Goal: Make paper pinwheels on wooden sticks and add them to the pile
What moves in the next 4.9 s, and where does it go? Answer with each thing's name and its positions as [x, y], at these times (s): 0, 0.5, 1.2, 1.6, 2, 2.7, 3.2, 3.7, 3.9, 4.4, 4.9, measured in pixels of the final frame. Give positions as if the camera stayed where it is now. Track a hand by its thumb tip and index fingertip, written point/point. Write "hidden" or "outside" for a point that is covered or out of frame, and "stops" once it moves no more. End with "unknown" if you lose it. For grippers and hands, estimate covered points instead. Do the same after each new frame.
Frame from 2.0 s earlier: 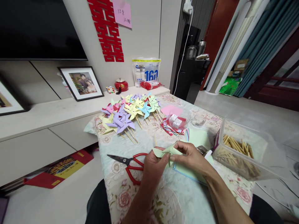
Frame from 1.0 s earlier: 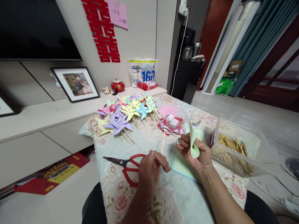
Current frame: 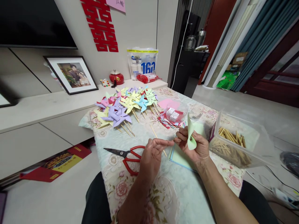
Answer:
light green paper pinwheel: [191, 134] [198, 135] [239, 127] [174, 147] [168, 149] [167, 149] [167, 150] [166, 150] [164, 147] [163, 143] [162, 145]
thin pale wooden stick: [158, 141] [150, 140] stops
wooden stick: hidden hidden hidden hidden hidden hidden hidden [244, 132] [251, 118] [168, 164] [159, 169]
left hand: [152, 137]/[167, 143] [163, 142]/[172, 147] [170, 151]/[173, 152] [173, 151]/[173, 147] [174, 150]/[173, 143] [173, 149]/[172, 143] [170, 150]/[169, 143] [169, 150]/[171, 144] [167, 148]/[169, 142] [163, 143]/[161, 139] [166, 145]/[163, 139]
right hand: [191, 134]/[191, 134] [200, 133]/[198, 128] [238, 128]/[240, 124] [176, 146]/[179, 147] [169, 150]/[176, 151] [230, 141]/[229, 142] [236, 139]/[232, 140] [242, 128]/[240, 126] [248, 119]/[247, 114] [166, 157]/[168, 157] [163, 147]/[167, 147]

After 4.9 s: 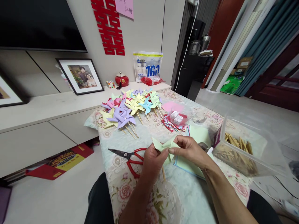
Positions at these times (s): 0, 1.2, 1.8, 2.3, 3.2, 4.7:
light green paper pinwheel: [166, 148] [166, 189] [178, 181] [178, 179] [191, 161] [178, 164]
wooden stick: [164, 172] hidden [160, 154] [161, 146] hidden [167, 147]
left hand: [170, 148]/[167, 142] [154, 141]/[155, 140] [165, 144]/[162, 140] [165, 145]/[162, 144] [169, 154]/[179, 149] [170, 149]/[167, 144]
right hand: [168, 150]/[171, 150] [170, 194]/[165, 189] [181, 183]/[178, 178] [181, 179]/[177, 175] [191, 162]/[189, 160] [179, 164]/[178, 163]

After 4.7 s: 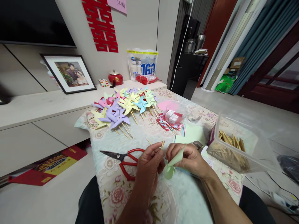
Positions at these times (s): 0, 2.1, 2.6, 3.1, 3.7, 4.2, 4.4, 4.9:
light green paper pinwheel: [172, 165] [161, 152] [160, 152] [171, 150] [174, 152] [169, 157] [172, 154] [176, 155]
wooden stick: [162, 147] [161, 174] stops
thick golden wooden stick: hidden hidden hidden [208, 79] [176, 120] [160, 142] [162, 142] [167, 144]
right hand: [173, 165]/[172, 163] [165, 142]/[159, 139] [163, 142]/[158, 139] [171, 143]/[168, 139] [176, 148]/[172, 144] [172, 154]/[171, 155] [174, 150]/[173, 153] [179, 146]/[175, 149]

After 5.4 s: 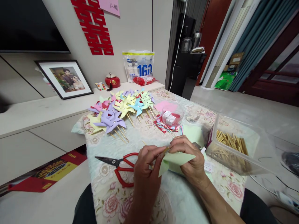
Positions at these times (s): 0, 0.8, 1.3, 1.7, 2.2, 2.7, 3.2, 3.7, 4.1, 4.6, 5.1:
light green paper pinwheel: [173, 161] [172, 160] [171, 162] [173, 164] [174, 167] [174, 166] [176, 168] [175, 161] [175, 158] [177, 163] [178, 167]
thick golden wooden stick: [164, 151] [163, 153] [162, 154] [166, 154] [169, 155] [169, 156] [170, 158] [138, 167] [137, 167] [131, 166] [133, 163]
left hand: [161, 155]/[167, 149] [162, 158]/[167, 150] [158, 161]/[167, 151] [157, 164]/[168, 153] [159, 167]/[168, 155] [159, 169]/[168, 157] [159, 170]/[169, 158] [174, 173]/[175, 157] [165, 161]/[171, 157] [161, 161]/[169, 156] [163, 163]/[171, 162]
right hand: [173, 150]/[170, 154] [174, 153]/[169, 156] [174, 153]/[170, 157] [177, 156]/[172, 159] [177, 158]/[174, 160] [179, 159]/[176, 157] [181, 161]/[177, 158] [179, 158]/[177, 152] [176, 157]/[173, 150] [172, 158]/[173, 157] [173, 162]/[175, 163]

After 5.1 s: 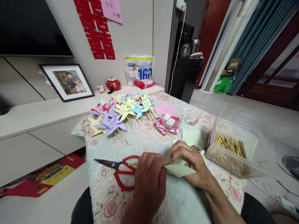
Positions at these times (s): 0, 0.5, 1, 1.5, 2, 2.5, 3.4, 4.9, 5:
light green paper pinwheel: [178, 169] [166, 153] [169, 157] [169, 159] [169, 159] [169, 159] [167, 159] [154, 146] [155, 145]
thick golden wooden stick: [133, 165] hidden hidden hidden hidden hidden hidden [158, 173] [158, 173]
left hand: [163, 165]/[170, 164] [165, 155]/[163, 157] [172, 157]/[168, 161] [171, 159]/[167, 164] [170, 160]/[167, 164] [171, 161]/[168, 163] [168, 158]/[165, 163] unknown
right hand: [172, 164]/[174, 165] [179, 157]/[175, 140] [179, 150]/[172, 146] [175, 151]/[169, 153] [175, 152]/[169, 153] [175, 153]/[170, 157] [175, 151]/[167, 150] [154, 186]/[161, 186] [154, 183]/[161, 183]

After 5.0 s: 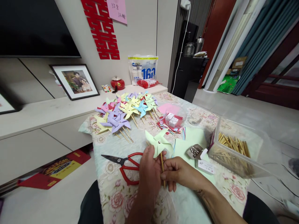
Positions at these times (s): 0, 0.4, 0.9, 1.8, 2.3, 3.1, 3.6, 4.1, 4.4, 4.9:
light green paper pinwheel: [159, 142] [160, 141] [159, 142] [158, 142] [159, 134] [157, 139] [154, 142] [163, 128] [152, 117] [132, 113]
thick golden wooden stick: [163, 169] [165, 167] [165, 167] [162, 171] [166, 151] [170, 145] [168, 148] [174, 141] [163, 129] [140, 123]
right hand: [158, 177]/[165, 179] [159, 174]/[162, 178] [163, 177]/[161, 179] [161, 176]/[165, 179] [168, 158]/[173, 167] [183, 151]/[177, 150] [181, 153]/[175, 153] [179, 149]/[175, 150] [168, 135]/[169, 140] [141, 131]/[141, 133]

